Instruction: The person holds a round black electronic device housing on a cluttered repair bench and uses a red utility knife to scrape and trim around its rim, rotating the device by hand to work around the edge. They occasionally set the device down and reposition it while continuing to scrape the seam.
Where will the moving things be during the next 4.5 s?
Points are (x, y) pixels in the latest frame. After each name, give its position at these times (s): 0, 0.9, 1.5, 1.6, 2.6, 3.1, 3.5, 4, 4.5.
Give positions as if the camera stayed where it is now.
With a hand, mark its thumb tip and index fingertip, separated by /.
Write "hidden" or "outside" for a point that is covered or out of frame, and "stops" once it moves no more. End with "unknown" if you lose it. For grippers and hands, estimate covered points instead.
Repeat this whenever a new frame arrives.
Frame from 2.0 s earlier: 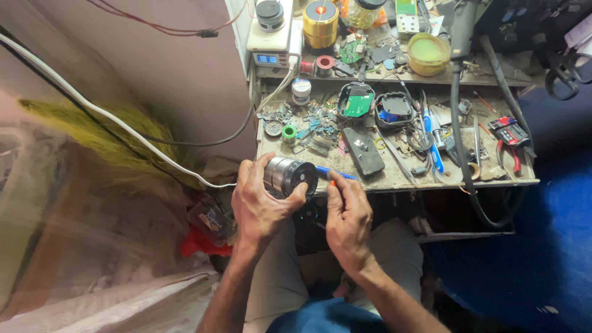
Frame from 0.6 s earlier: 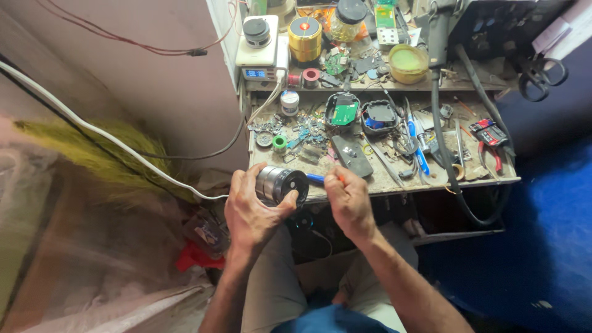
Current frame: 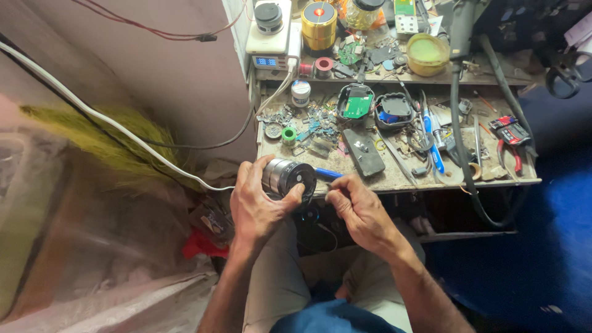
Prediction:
red utility knife: hidden hidden (358, 196) (360, 193) (341, 204) (331, 210) (332, 206) (333, 212) (329, 210)
right hand: (329, 195)/(329, 190) (321, 204)/(318, 197) (324, 195)/(323, 187) (325, 194)/(323, 186) (321, 198)/(318, 193) (313, 203)/(314, 188) (310, 203)/(314, 197) stops

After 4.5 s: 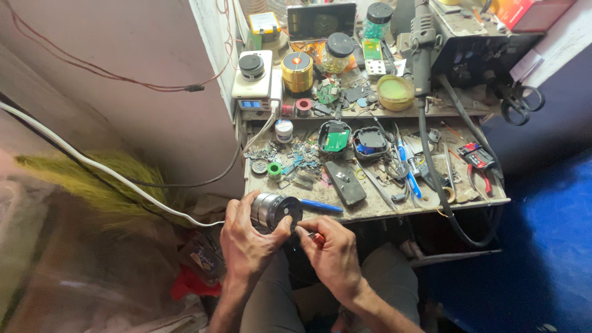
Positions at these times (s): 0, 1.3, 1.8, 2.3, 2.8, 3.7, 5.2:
round black and silver device housing: (277, 213) (235, 214) (266, 213) (284, 207) (278, 203) (289, 202) (294, 203)
red utility knife: (318, 240) (355, 217) (399, 199) (391, 196) (317, 221) (329, 201) (322, 198)
dark blue handled tool: (320, 205) (311, 203) (377, 185) (378, 179) (384, 179) stops
left hand: (288, 220)/(256, 192) (231, 219)/(219, 201) (264, 216)/(251, 198) (286, 205)/(252, 189) (277, 205)/(246, 188) (311, 215)/(284, 191) (314, 216)/(290, 193)
right hand: (299, 232)/(302, 226) (326, 211)/(324, 197) (379, 193)/(388, 188) (373, 187)/(383, 179) (296, 220)/(299, 191) (332, 210)/(322, 190) (343, 210)/(320, 194)

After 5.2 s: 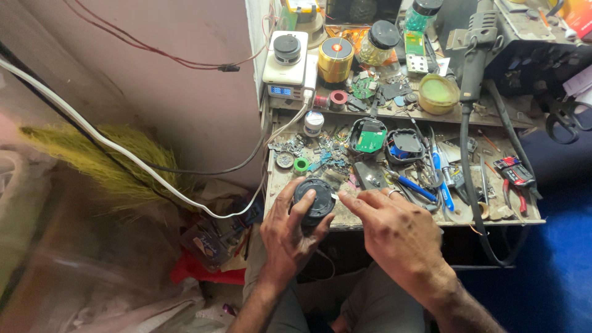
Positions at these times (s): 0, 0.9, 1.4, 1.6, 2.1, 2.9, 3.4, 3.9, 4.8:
red utility knife: (344, 199) (342, 193) hidden hidden hidden hidden hidden hidden (331, 170)
right hand: (365, 214)/(342, 194) (363, 207)/(339, 186) (364, 204)/(344, 186) (359, 206)/(340, 186) (353, 202)/(333, 184) (347, 204)/(332, 180) (348, 195)/(333, 180) (354, 194)/(335, 179) (324, 182)/(325, 166)

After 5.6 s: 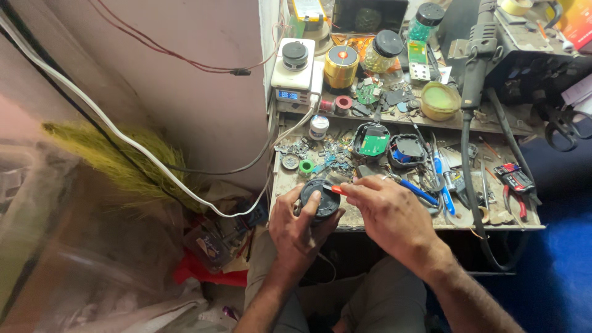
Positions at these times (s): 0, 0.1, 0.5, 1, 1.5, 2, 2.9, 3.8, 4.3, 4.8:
red utility knife: (342, 191) (342, 190) (343, 191) (343, 191) (352, 188) (348, 194) (339, 190) (385, 217) (388, 236) (392, 230)
right hand: (352, 199)/(342, 187) (352, 198)/(342, 188) (352, 200)/(343, 190) (357, 199)/(342, 188) (363, 199)/(350, 184) (363, 204)/(349, 190) (357, 207)/(340, 182) (384, 238)/(377, 200) (430, 302)/(390, 225) (388, 231)/(375, 206)

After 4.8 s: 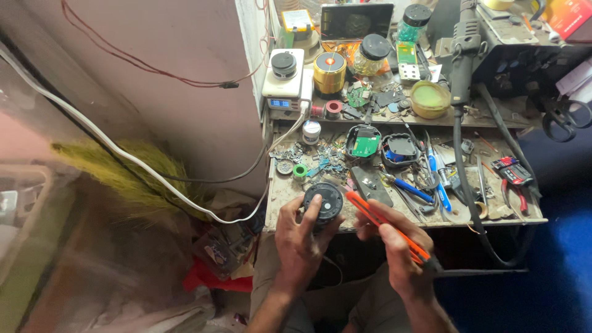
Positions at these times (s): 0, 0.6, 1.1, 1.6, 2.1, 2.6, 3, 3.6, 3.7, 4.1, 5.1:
red utility knife: (391, 229) (364, 221) (361, 222) (369, 223) (360, 224) (362, 222) (361, 223) (368, 227) (363, 233) (364, 231) (358, 230)
right hand: (387, 230)/(374, 207) (356, 214)/(347, 201) (352, 215)/(344, 206) (360, 214)/(351, 204) (351, 217)/(345, 203) (353, 217)/(347, 203) (351, 219)/(343, 207) (357, 219)/(351, 205) (354, 224)/(347, 210) stops

